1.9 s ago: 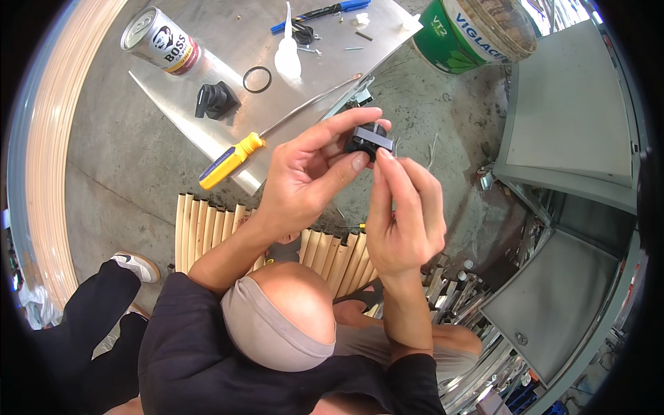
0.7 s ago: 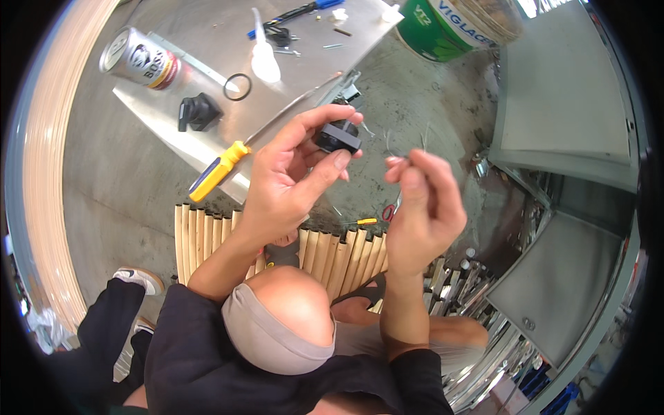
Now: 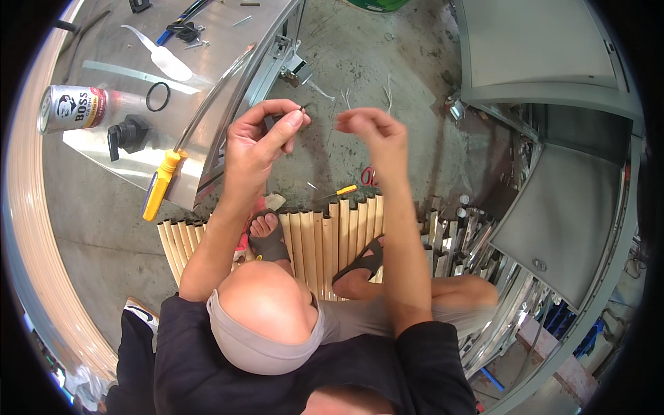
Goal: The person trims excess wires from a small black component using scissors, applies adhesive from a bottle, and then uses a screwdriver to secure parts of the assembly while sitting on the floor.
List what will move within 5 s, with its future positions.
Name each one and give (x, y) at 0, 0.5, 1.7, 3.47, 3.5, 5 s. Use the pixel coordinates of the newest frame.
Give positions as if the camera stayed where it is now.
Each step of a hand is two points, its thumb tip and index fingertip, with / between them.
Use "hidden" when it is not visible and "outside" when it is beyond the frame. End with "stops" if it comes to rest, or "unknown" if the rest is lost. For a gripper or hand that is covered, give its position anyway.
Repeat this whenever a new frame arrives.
black square plastic switch housing: (276, 124) (277, 131) (285, 125) (283, 146) stops
red-handled scissors: (369, 173) (376, 165) (345, 152) (344, 189) (344, 189) (435, 203)
thin black rubber ring: (304, 108) (313, 130) hidden (332, 163) (332, 164) (314, 146)
left hand: (297, 116)/(299, 107) (305, 125)/(309, 120) (310, 122)/(313, 116) (301, 159)/(318, 144) (300, 161)/(317, 147) (305, 139)/(310, 134)
right hand: (350, 120)/(348, 116) (372, 173)/(380, 169) (346, 186)/(353, 142) (348, 228)/(352, 182) (348, 230)/(351, 183) (438, 214)/(415, 190)

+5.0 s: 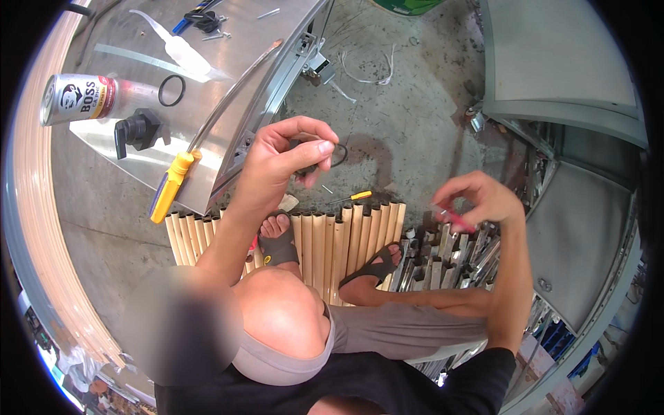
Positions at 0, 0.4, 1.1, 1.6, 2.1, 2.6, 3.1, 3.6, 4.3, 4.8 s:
black square plastic switch housing: (302, 156) (312, 167) (319, 160) (334, 151) (329, 141) (336, 151) (329, 139) (328, 124) (340, 143) (338, 146)
red-handled scissors: (452, 218) (402, 157) (389, 183) stops
thin black rubber ring: (336, 155) (347, 159) (350, 153) (351, 139) (346, 131) hidden hidden hidden hidden hidden
left hand: (327, 146)/(333, 141) (340, 150)/(349, 144) (340, 136)/(348, 136) (344, 133)/(356, 123) (346, 155)/(344, 120) (349, 174)/(349, 129) (345, 168)/(326, 100) (332, 150)/(311, 96) (330, 164)/(325, 117) (325, 171)/(322, 123)
right hand: (455, 230)/(434, 204) (406, 174)/(405, 163) (361, 147)/(362, 138) (370, 136)/(369, 124) (356, 142)/(352, 140) (346, 162)/(347, 161) (358, 139)/(356, 136) (363, 163)/(372, 142) (342, 162)/(346, 144) (342, 163)/(344, 147)

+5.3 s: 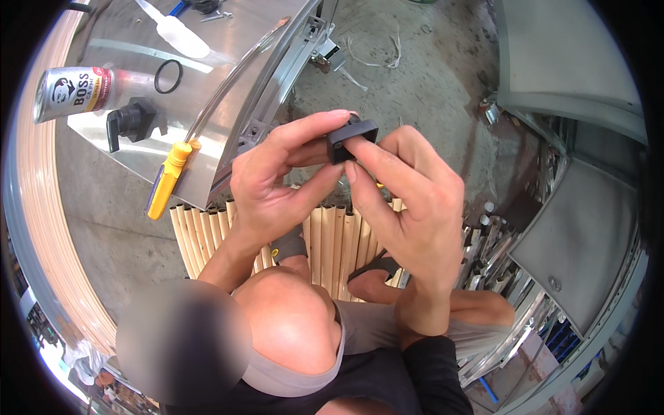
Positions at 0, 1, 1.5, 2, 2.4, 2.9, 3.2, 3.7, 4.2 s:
black square plastic switch housing: (352, 138) (352, 124) (344, 115) (340, 102) (370, 81) (396, 64) (399, 62) (404, 64) (400, 81)
left hand: (338, 163)/(336, 108) (344, 151)/(330, 95) (328, 139)/(317, 88) (333, 128)/(306, 64) (353, 112)/(339, 44) (384, 104)/(352, 13) (377, 105)/(361, 17) (380, 103)/(373, 20) (374, 114)/(380, 48)
right hand: (357, 171)/(352, 144) (368, 164)/(373, 136) (348, 148)/(343, 121) (351, 143)/(364, 110) (358, 125)/(366, 91) (381, 115)/(406, 67) (384, 114)/(406, 67) (389, 116)/(410, 77) (391, 126)/(410, 89)

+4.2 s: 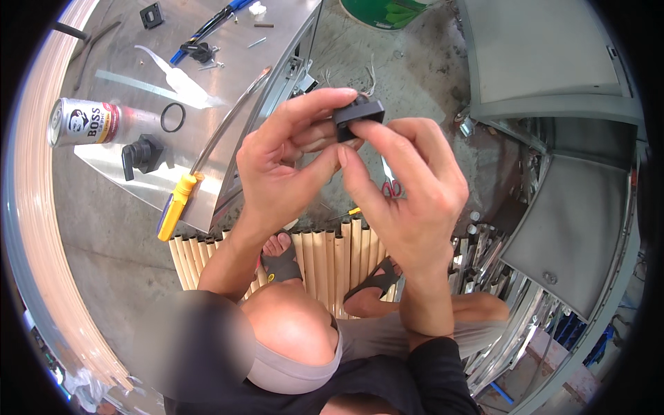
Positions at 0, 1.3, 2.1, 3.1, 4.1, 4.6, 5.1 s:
black square plastic switch housing: (358, 115) (363, 130) (262, 116) hidden hidden (64, 355) (61, 339)
left hand: (342, 144)/(340, 91) (353, 158)/(351, 100) (266, 150)/(208, 82) unknown
right hand: (355, 152)/(364, 121) (371, 174)/(375, 142) (268, 163)/(268, 107) unknown

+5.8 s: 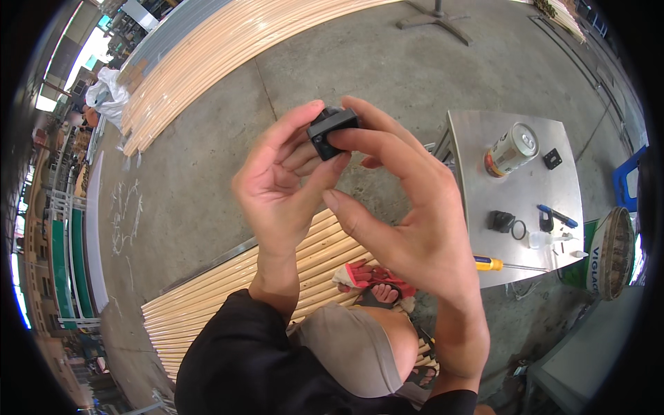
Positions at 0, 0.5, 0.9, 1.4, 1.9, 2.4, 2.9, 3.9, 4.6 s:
black square plastic switch housing: (333, 131) (375, 52) outside outside (431, 26) (450, 35) (452, 40) (458, 58) (462, 72)
left hand: (340, 158)/(309, 103) (388, 88)/(342, 24) (429, 32)/outside (432, 50)/outside (444, 74)/outside (453, 81)/(414, 6) (453, 86)/(417, 11) (459, 98)/(429, 24) (463, 111)/(437, 38)
right hand: (342, 197)/(344, 136) (393, 135)/(388, 56) (453, 83)/outside (469, 109)/(446, 18) (460, 132)/(447, 32) (458, 134)/(456, 36) (456, 141)/(460, 38) (471, 139)/(473, 62) (461, 142)/(469, 77)

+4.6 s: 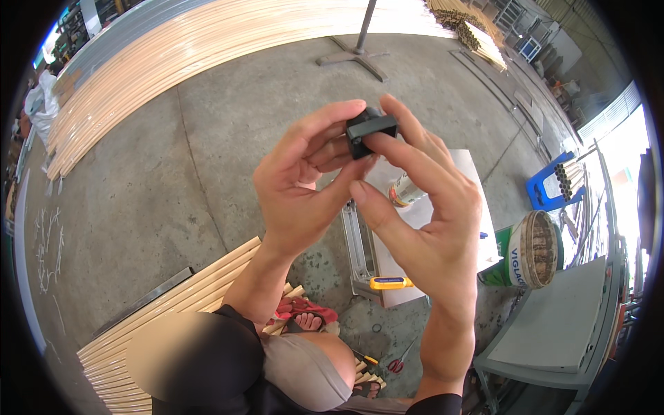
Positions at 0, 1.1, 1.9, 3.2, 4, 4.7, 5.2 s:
black square plastic switch housing: (370, 132) (380, 136) (374, 144) (368, 145) (369, 147) stops
left hand: (369, 163)/(353, 102) (373, 164)/(364, 111) (371, 170)/(359, 114) (370, 170)/(352, 115) (370, 170)/(348, 121) stops
right hand: (365, 191)/(376, 137) (375, 187)/(381, 137) (383, 190)/(388, 152) (393, 209)/(395, 173) (384, 184)/(387, 162) (377, 179)/(382, 158) unknown

